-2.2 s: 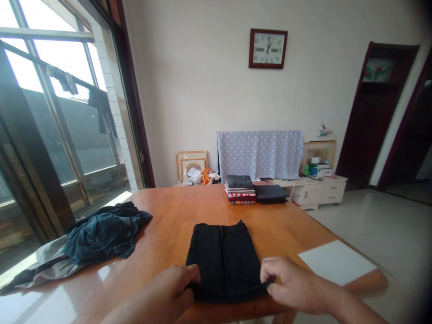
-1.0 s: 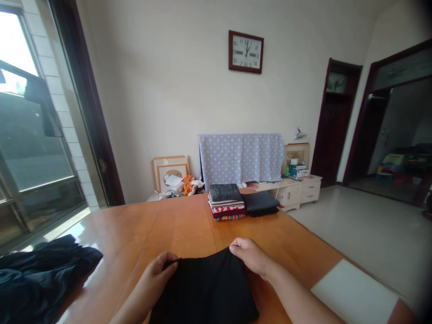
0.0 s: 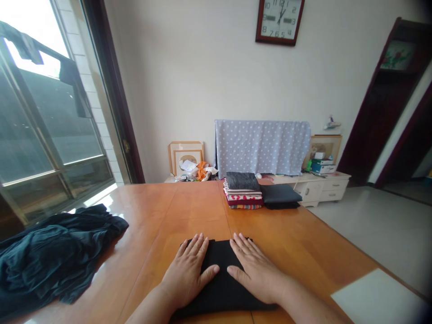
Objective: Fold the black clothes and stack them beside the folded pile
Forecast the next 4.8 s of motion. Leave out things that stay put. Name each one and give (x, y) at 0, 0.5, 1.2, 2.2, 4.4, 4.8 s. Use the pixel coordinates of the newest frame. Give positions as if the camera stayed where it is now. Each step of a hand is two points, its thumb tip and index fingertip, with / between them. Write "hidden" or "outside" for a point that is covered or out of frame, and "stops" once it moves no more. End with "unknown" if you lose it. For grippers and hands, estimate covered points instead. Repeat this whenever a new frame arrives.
black garment: (221, 274) (220, 278) (219, 275) (218, 275) (296, 203) (260, 238)
left hand: (214, 270)/(210, 241) (208, 255)/(203, 238) (216, 270)/(212, 247) (182, 280)/(173, 271) (286, 200)/(278, 189) (234, 233)/(232, 219)
right hand: (231, 269)/(230, 241) (229, 273)/(231, 242) (226, 276)/(229, 248) (262, 275)/(265, 278) (324, 199)/(318, 190) (298, 234)/(283, 221)

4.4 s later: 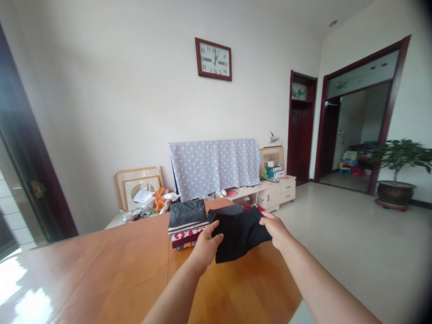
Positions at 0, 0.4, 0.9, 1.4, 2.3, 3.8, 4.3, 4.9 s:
black garment: (238, 233) (192, 304) (163, 321) outside outside outside outside outside
left hand: (223, 235)/(219, 221) (154, 310)/(160, 283) (131, 300)/(136, 264) (168, 295)/(174, 280) outside outside outside outside
right hand: (261, 222)/(258, 211) (233, 281)/(222, 264) (198, 313)/(214, 270) outside outside (125, 283)/(125, 286) (92, 322)/outside outside

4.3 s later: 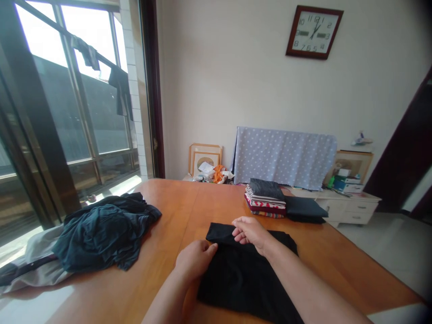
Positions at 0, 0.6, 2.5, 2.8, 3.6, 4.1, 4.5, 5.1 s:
black garment: (244, 274) (250, 273) (263, 302) (252, 291) (251, 286) (269, 301) (274, 301) (270, 294)
left hand: (215, 246)/(207, 259) (211, 244)/(207, 252) (214, 273)/(218, 270) unknown
right hand: (234, 221)/(233, 227) (270, 258)/(265, 260) (238, 263)/(233, 252) (231, 241)/(227, 240) (236, 250)/(230, 249) (287, 242)/(283, 242) (303, 254)/(298, 255) (286, 259)/(278, 255)

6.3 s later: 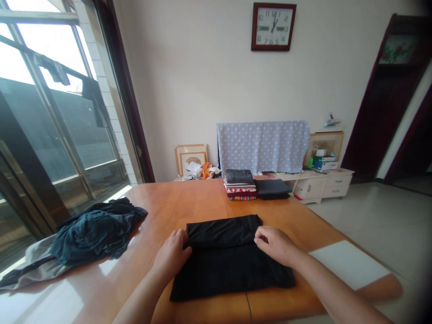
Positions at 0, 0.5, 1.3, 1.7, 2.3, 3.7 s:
black garment: (228, 257) (226, 256) (222, 260) (223, 261) (225, 250) (227, 247)
right hand: (259, 240)/(259, 243) (256, 256)/(253, 247) (264, 263)/(258, 261) (268, 270)/(261, 266) (254, 231)/(250, 226) (256, 223)/(253, 210)

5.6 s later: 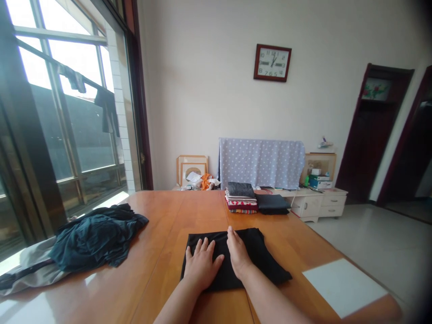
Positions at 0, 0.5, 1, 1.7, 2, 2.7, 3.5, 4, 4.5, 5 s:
black garment: (229, 259) (225, 263) (229, 260) (254, 260) (261, 262) (255, 256) (260, 256) (250, 255) (254, 259) (247, 266)
left hand: (222, 255)/(215, 243) (192, 257)/(183, 260) (197, 246)/(195, 241) (250, 233)/(250, 221) (262, 239)/(262, 230) (232, 237)/(239, 227) (250, 224)/(251, 221) (246, 240)/(246, 234) (237, 234)/(234, 232) (219, 261)/(214, 262)

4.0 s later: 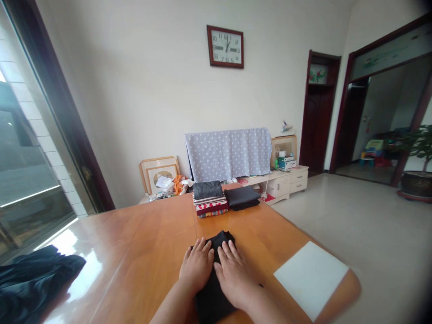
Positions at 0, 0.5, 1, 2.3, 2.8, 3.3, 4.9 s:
black garment: (216, 274) (221, 278) (210, 296) (211, 296) (211, 294) (213, 296) (243, 186)
left hand: (212, 255)/(214, 246) (201, 250)/(199, 247) (173, 302)/(167, 306) (178, 286)/(172, 286) (189, 294)/(185, 284) unknown
right hand: (215, 266)/(215, 250) (241, 261)/(241, 250) (251, 267)/(249, 253) (242, 279)/(250, 286) (237, 292)/(240, 286) (239, 285)/(240, 284) (254, 180)/(256, 171)

